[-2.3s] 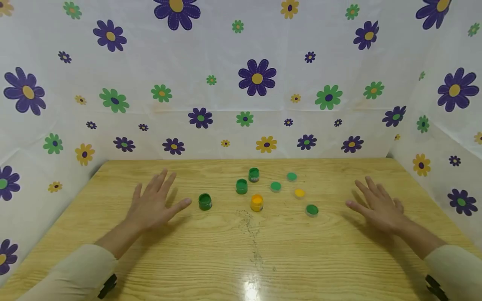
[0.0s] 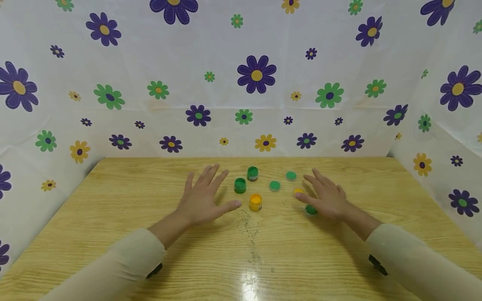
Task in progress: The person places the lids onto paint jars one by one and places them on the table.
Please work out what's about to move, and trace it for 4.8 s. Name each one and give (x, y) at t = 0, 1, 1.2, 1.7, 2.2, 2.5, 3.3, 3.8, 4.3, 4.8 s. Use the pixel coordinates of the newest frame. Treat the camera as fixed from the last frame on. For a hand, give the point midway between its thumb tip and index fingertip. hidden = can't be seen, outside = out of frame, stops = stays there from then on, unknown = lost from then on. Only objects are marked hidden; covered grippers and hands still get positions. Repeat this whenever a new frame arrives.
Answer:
yellow paint jar: (255, 202) (255, 202) (255, 202) (255, 202) (256, 203) (258, 204) (253, 203) (253, 222) stops
yellow jar lid: (298, 192) (298, 192) (298, 192) (298, 192) (298, 195) (298, 193) (286, 198) (274, 214) (270, 217) (268, 216)

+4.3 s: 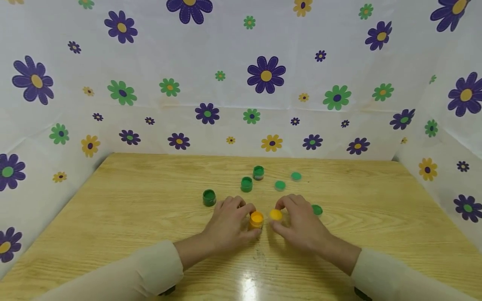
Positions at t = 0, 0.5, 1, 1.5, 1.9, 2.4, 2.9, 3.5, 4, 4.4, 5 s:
yellow paint jar: (257, 221) (260, 222) (260, 224) (261, 224) (260, 224) (261, 224) (263, 225) stops
yellow jar lid: (276, 215) (274, 214) (271, 216) (269, 217) stops

